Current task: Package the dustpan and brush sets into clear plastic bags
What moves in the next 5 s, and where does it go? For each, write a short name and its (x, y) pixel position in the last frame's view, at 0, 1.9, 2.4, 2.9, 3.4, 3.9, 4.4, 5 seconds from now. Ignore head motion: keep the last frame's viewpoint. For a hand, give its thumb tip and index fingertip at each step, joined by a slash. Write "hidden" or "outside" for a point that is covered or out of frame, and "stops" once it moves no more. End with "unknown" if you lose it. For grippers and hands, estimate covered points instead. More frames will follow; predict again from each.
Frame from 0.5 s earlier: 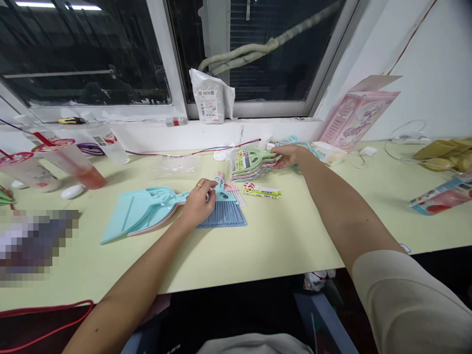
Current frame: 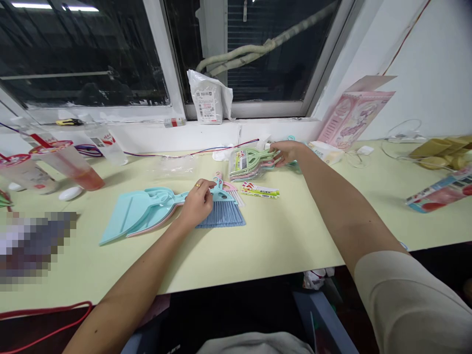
light blue dustpan: (144, 207) (226, 209) (256, 189) (254, 197) (258, 205) (246, 210) (242, 215) (245, 217)
blue hand brush: (223, 206) (203, 219) (220, 204) (220, 204) (228, 199) (243, 209) (242, 212) (245, 214)
left hand: (207, 193)/(217, 188) (286, 212)/(298, 207) (207, 190)/(213, 183) (206, 187)/(213, 186) (217, 180)/(224, 173) (235, 193)/(240, 190) (235, 195)/(237, 184) (239, 196)/(241, 197)

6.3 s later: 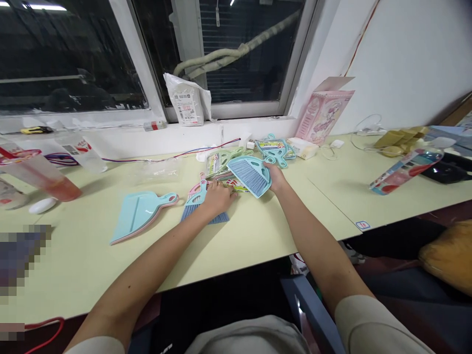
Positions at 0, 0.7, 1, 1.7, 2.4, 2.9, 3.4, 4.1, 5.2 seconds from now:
light blue dustpan: (250, 174) (251, 174) (249, 174) (231, 192) (228, 193) (227, 192) (251, 187) (237, 221) (226, 218)
blue hand brush: (249, 173) (249, 173) (247, 173) (232, 189) (229, 190) (228, 189) (251, 184) (236, 217) (224, 215)
yellow-green paper label: (239, 187) (240, 187) (215, 184) (228, 196) (227, 196) (227, 195) (255, 190) (244, 225) (227, 221)
clear plastic bag: hidden hidden hidden hidden hidden (161, 171) (201, 202) (197, 203) (197, 196)
left hand: (236, 194)/(231, 192) (226, 180)/(231, 180) (205, 171)/(201, 168) (212, 183)/(212, 183) (196, 171)/(196, 173) (149, 179)/(151, 173) (211, 209)/(212, 213) (203, 207)/(202, 209) (208, 203)/(209, 205)
right hand: (261, 162)/(257, 163) (262, 162)/(257, 162) (262, 162)/(258, 162) (237, 177)/(234, 178) (238, 177)/(235, 179) (237, 177)/(234, 178) (248, 171)/(243, 173) (222, 202)/(224, 206) (227, 204)/(225, 203)

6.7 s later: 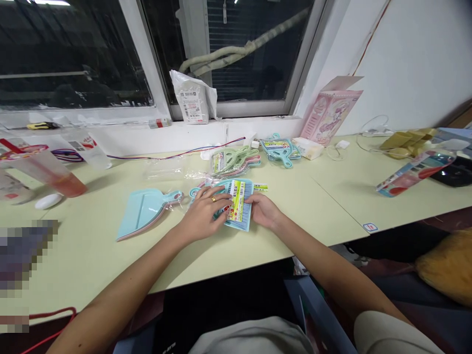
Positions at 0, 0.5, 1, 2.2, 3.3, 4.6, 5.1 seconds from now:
light blue dustpan: (231, 203) (229, 202) (228, 203) (227, 199) (226, 191) (225, 193) (234, 204)
blue hand brush: (230, 201) (227, 201) (226, 202) (225, 198) (225, 190) (223, 191) (232, 203)
yellow-green paper label: (237, 201) (235, 201) (231, 202) (234, 198) (234, 190) (232, 192) (244, 205)
clear plastic bag: (188, 198) (189, 194) (192, 196) (210, 201) (220, 196) (230, 197) (235, 206)
left hand: (226, 211)/(237, 206) (210, 197)/(206, 198) (210, 197)/(212, 201) (199, 189)/(198, 187) (192, 186)/(195, 187) (193, 187)/(193, 189) (205, 195)/(206, 196)
right hand: (245, 203)/(238, 191) (245, 202)/(239, 192) (242, 204)/(236, 193) (244, 201)/(239, 191) (247, 190)/(247, 189) (257, 185)/(256, 189) (256, 195)/(261, 198)

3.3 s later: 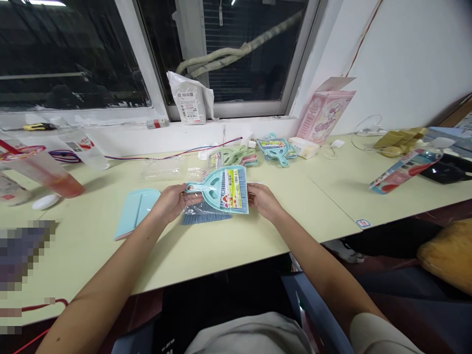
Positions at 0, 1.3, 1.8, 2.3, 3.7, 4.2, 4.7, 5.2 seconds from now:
light blue dustpan: (223, 190) (222, 192) (232, 203) (249, 216) (253, 220) (253, 220) (253, 220) (252, 217)
blue hand brush: (222, 189) (221, 191) (229, 202) (247, 217) (252, 222) (253, 222) (253, 222) (252, 219)
yellow-green paper label: (231, 189) (230, 191) (241, 203) (258, 209) (256, 209) (255, 211) (255, 212) (251, 208)
clear plastic bag: (218, 195) (227, 196) (232, 205) (252, 216) stops
left hand: (189, 186)/(193, 187) (190, 186)/(191, 188) (203, 194)/(204, 195) (214, 224)/(205, 233) (242, 202)/(249, 195) (248, 201)/(252, 198) (252, 204)/(256, 204) (244, 193)/(247, 182)
right hand: (244, 189)/(244, 188) (254, 184)/(253, 187) (252, 193)/(258, 197) (260, 206)/(259, 195) (265, 189)/(257, 190) stops

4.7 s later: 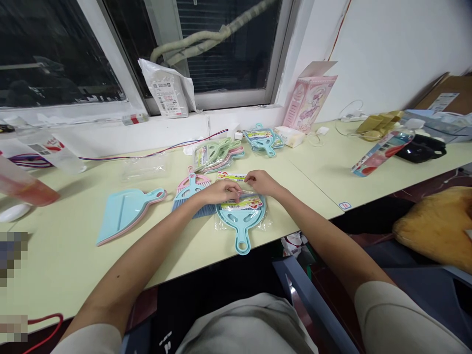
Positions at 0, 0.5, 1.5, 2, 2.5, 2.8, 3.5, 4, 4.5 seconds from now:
blue hand brush: (241, 214) (241, 211) (240, 211) (241, 216) (242, 219) (244, 219) (243, 218) (243, 211) (244, 205)
left hand: (238, 197)/(243, 196) (231, 187)/(233, 175) (219, 192)/(233, 194) (224, 201)/(238, 202) (229, 206)/(238, 207) (229, 206)/(238, 204) (224, 201)/(221, 206) (216, 200)/(222, 201) (215, 194)/(218, 200)
right hand: (252, 182)/(244, 184) (250, 181)/(244, 182) (257, 190)/(249, 195) (251, 195)/(246, 198) (249, 200)/(242, 202) (246, 201)/(244, 203) (252, 193)/(255, 200) (250, 184)/(253, 191) (263, 218)/(256, 204)

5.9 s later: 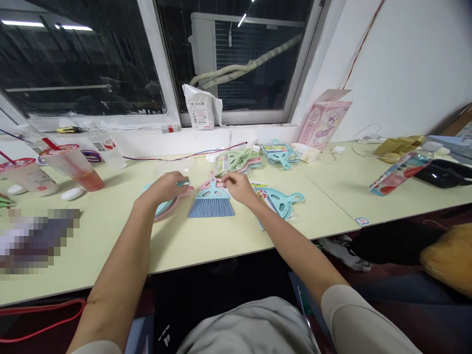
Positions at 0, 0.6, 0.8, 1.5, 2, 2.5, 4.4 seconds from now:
light blue dustpan: (159, 198) (224, 194) (237, 169) (239, 170) (240, 172) (222, 201) (242, 167)
blue hand brush: (212, 200) (212, 200) (212, 200) (216, 207) (218, 205) (221, 199) (240, 166)
left hand: (190, 186)/(190, 181) (223, 152)/(221, 147) (200, 171)/(205, 169) (213, 193)/(217, 190) (216, 188)/(217, 183) (213, 183)/(211, 182) unknown
right hand: (226, 183)/(222, 184) (228, 178)/(224, 170) (249, 165)/(246, 158) (251, 163)/(248, 159) (254, 161)/(251, 159) (220, 183)/(220, 185) (258, 161)/(258, 158)

